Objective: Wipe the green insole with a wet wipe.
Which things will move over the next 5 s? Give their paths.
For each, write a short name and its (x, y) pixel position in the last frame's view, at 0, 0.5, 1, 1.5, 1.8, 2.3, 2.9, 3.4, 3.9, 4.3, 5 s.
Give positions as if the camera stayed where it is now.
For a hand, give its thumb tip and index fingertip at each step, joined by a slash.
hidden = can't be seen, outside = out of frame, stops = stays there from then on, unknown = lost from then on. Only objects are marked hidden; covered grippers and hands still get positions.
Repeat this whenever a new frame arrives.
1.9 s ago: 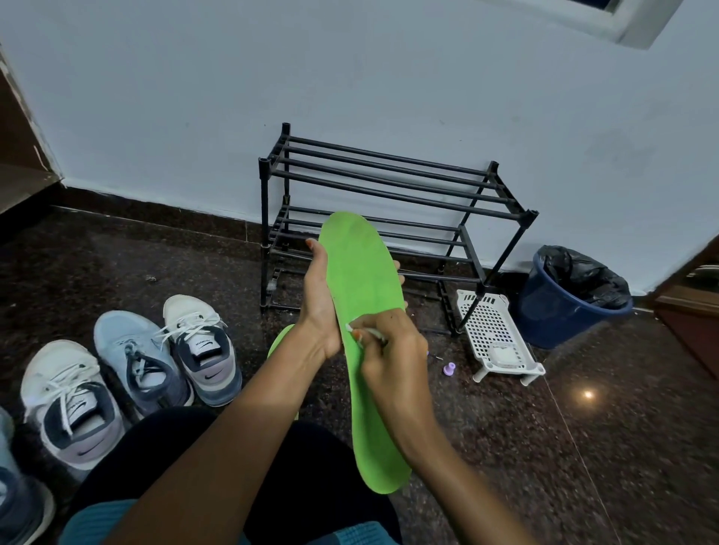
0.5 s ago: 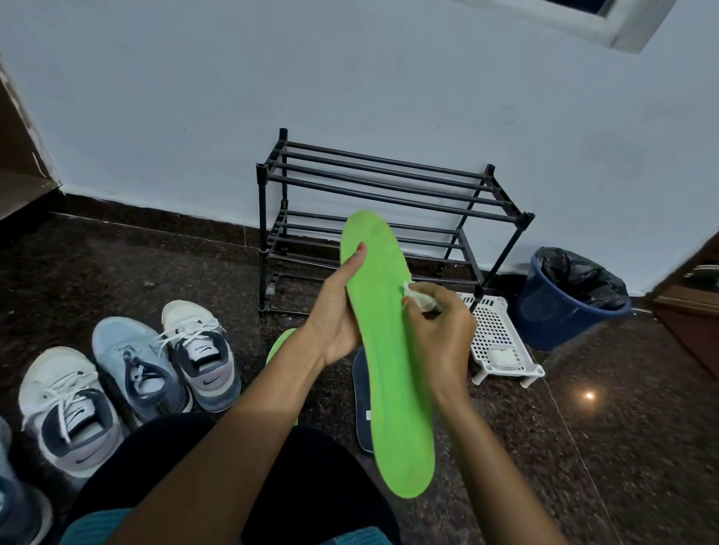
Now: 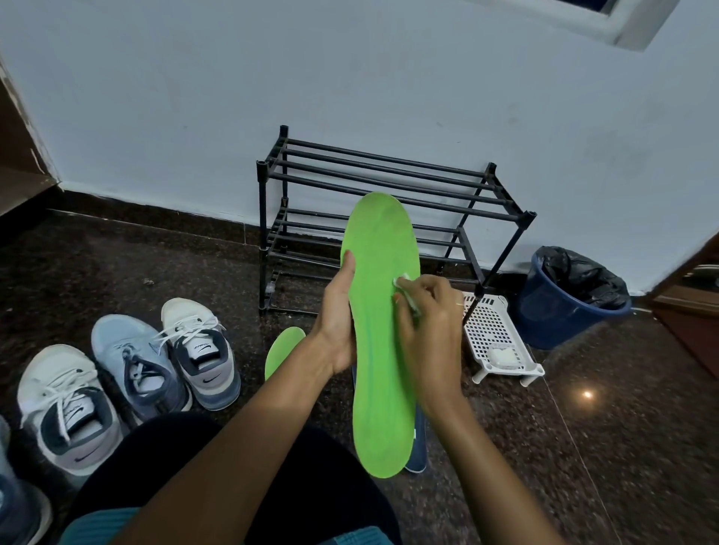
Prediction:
green insole: (381, 325) (381, 320) (388, 327) (389, 332) (379, 327) (368, 323) (365, 315) (365, 318) (367, 318) (364, 309) (365, 322)
white wet wipe: (404, 291) (400, 288) (403, 271) (409, 267) (383, 281) (364, 302) (355, 304) (358, 297) (366, 294) (352, 320) (362, 296)
left hand: (351, 254)/(404, 274) (346, 249)/(405, 272) (352, 253)/(407, 274) (350, 257)/(406, 274) (342, 251)/(400, 272) (335, 248)/(403, 277) (323, 242)/(398, 263) (326, 246)/(399, 273) (328, 244)/(395, 271) (320, 244)/(392, 265) (333, 248)/(408, 281)
right hand: (397, 295)/(399, 275) (405, 301)/(401, 282) (409, 278)/(408, 267) (414, 275)/(411, 264) (392, 291)/(385, 277) (374, 314)/(369, 299) (364, 313)/(355, 297) (364, 305)/(357, 288) (372, 304)/(364, 287) (359, 324)/(349, 311) (370, 303)/(359, 288)

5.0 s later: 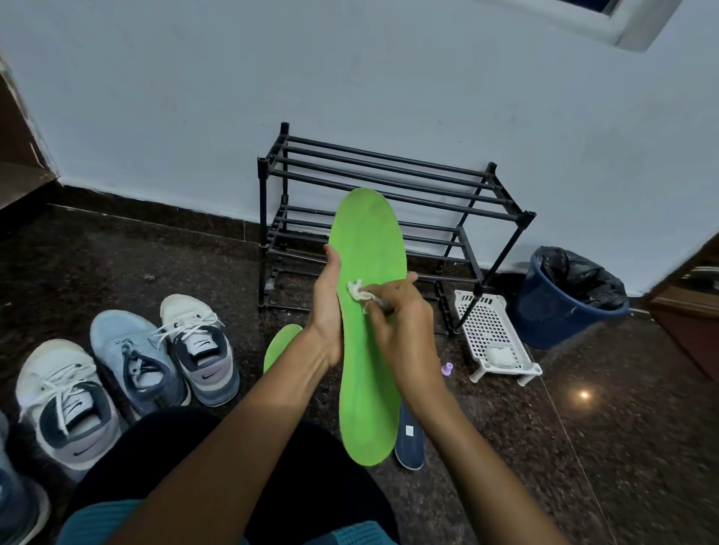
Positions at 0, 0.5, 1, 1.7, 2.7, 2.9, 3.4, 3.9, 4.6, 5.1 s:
white wet wipe: (362, 293) (363, 287) (365, 291) (359, 296) (373, 292) (353, 314) (359, 295) (366, 276) (356, 287) (354, 299)
left hand: (333, 245)/(408, 278) (338, 245)/(413, 280) (334, 244)/(409, 274) (321, 241)/(396, 264) (330, 244)/(401, 275) (320, 243)/(390, 265) (328, 244)/(390, 271) (338, 248)/(397, 275) (326, 242)/(397, 273) (307, 239)/(383, 254)
right hand: (370, 300)/(359, 285) (370, 293)/(361, 281) (368, 297)/(360, 286) (364, 304)/(354, 294) (380, 299)/(370, 286) (358, 320)/(347, 311) (368, 302)/(355, 289) (373, 278)/(362, 265) (364, 291)/(351, 279) (360, 302)/(348, 290)

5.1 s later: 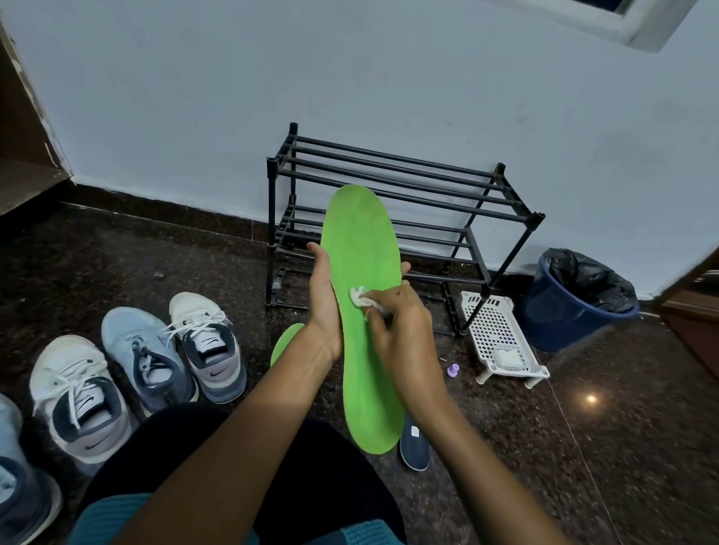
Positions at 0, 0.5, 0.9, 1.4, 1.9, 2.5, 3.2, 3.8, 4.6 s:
white wet wipe: (363, 299) (364, 312) (356, 333) (377, 315) (366, 318) (353, 347) (358, 336) (352, 341) (370, 310)
left hand: (316, 239)/(391, 254) (310, 239)/(391, 255) (305, 238)/(392, 252) (336, 238)/(392, 269) (326, 269)/(400, 300) (318, 272)/(388, 296) (317, 271)/(391, 295) (319, 269)/(393, 295) (326, 273)/(391, 288)
right hand: (369, 302)/(357, 290) (368, 319)/(358, 309) (357, 337)/(346, 325) (380, 321)/(374, 304) (360, 324)/(360, 312) (345, 347)/(344, 344) (359, 341)/(356, 338) (354, 347)/(349, 341) (375, 312)/(370, 309)

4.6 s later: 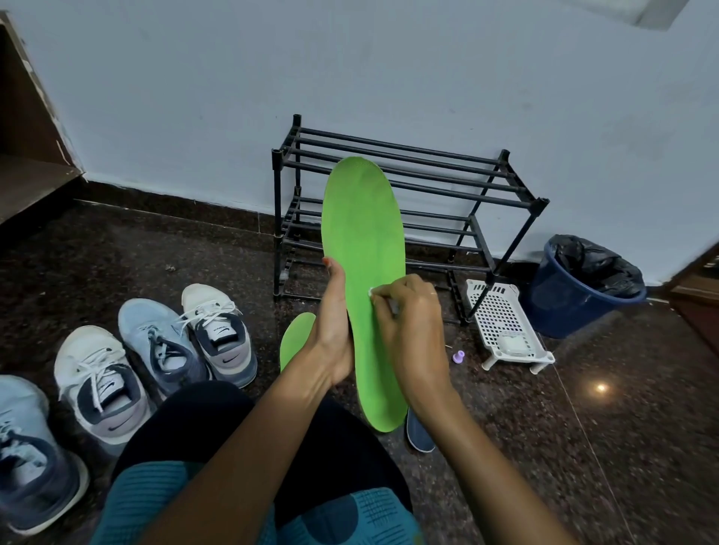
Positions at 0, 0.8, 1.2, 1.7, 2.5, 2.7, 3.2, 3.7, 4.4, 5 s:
green insole: (370, 287) (370, 291) (372, 293) (374, 294) (377, 296) (384, 303) (383, 302) (384, 302) (376, 294) (378, 292)
white wet wipe: (374, 293) (376, 277) (379, 269) (391, 268) (389, 263) (406, 248) (402, 248) (399, 243) (381, 272) (395, 277)
left hand: (332, 258)/(394, 272) (336, 258)/(394, 270) (338, 258)/(395, 268) (342, 258)/(399, 268) (347, 259)/(401, 268) (351, 261)/(409, 274) (355, 259)/(408, 271) (355, 260)/(409, 271) (340, 256)/(401, 272) (335, 256)/(399, 271)
right hand: (379, 296)/(374, 293) (384, 276)/(379, 273) (385, 265)/(383, 262) (391, 263)/(388, 260) (391, 257)/(388, 254) (411, 245)/(406, 242) (404, 245)/(400, 241) (401, 242)/(397, 237) (382, 272)/(378, 266) (398, 277)/(392, 271)

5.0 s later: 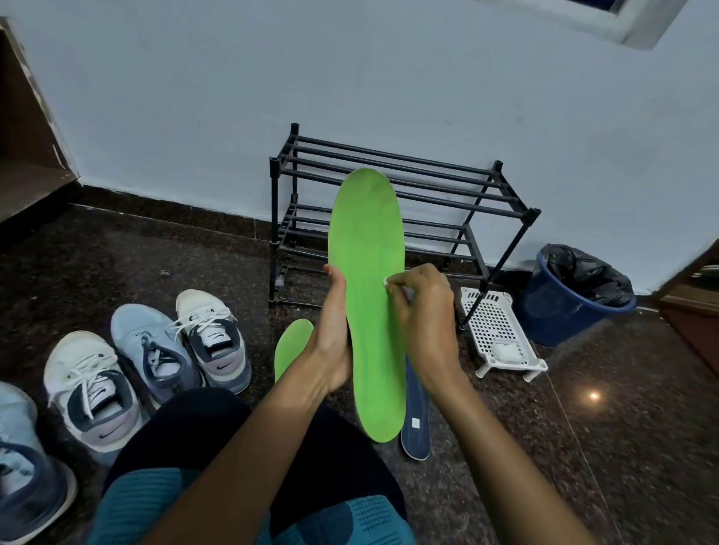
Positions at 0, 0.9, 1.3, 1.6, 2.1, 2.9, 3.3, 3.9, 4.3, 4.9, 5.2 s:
green insole: (373, 299) (366, 290) (367, 290) (361, 288) (363, 286) (355, 284) (348, 286) (350, 286) stops
white wet wipe: (390, 284) (379, 305) (381, 302) (374, 306) (383, 307) (372, 318) (347, 339) (357, 322) (352, 319) (356, 307) (356, 306)
left hand: (332, 263)/(394, 278) (321, 261)/(387, 279) (323, 260)/(387, 277) (321, 258)/(386, 276) (320, 258)/(386, 276) (309, 256)/(382, 274) (307, 257)/(379, 282) (310, 245)/(362, 273) (309, 256)/(373, 278) (322, 249)/(355, 277) (317, 249)/(363, 275)
right hand: (393, 285)/(388, 278) (385, 306)/(377, 302) (386, 303)/(378, 299) (378, 309)/(370, 304) (388, 308)/(379, 303) (375, 321)/(368, 316) (344, 351)/(337, 326) (356, 331)/(352, 313) (354, 328)/(350, 317) (360, 319)/(353, 309) (360, 317)/(355, 308)

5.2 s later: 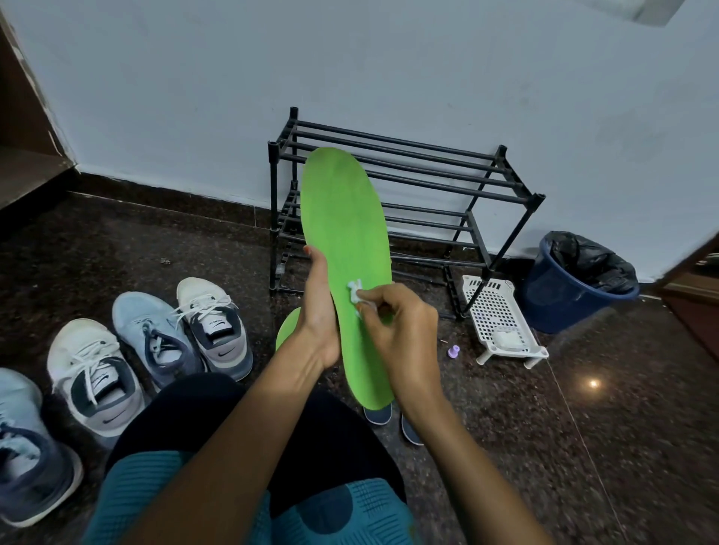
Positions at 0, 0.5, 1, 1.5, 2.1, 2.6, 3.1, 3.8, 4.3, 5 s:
green insole: (355, 272) (358, 273) (357, 274) (350, 273) (348, 270) (353, 273) (353, 274) (354, 274) (349, 273) (361, 248)
white wet wipe: (356, 291) (364, 282) (365, 283) (356, 297) (357, 305) (360, 302) (359, 293) (340, 300) (375, 304) (378, 284)
left hand: (316, 233)/(364, 261) (321, 233)/(362, 261) (311, 241)/(367, 262) (313, 232)/(358, 259) (301, 240)/(370, 260) (308, 242)/(378, 265) (311, 243)/(371, 263) (311, 236)/(369, 263) (309, 235)/(375, 255) (336, 251)/(394, 270)
right hand: (360, 302)/(355, 294) (367, 293)/(362, 284) (371, 294)/(365, 287) (362, 311)/(357, 303) (363, 319)/(356, 312) (365, 318)/(357, 307) (366, 308)/(354, 296) (346, 311)/(335, 300) (376, 313)/(369, 298) (379, 294)/(375, 279)

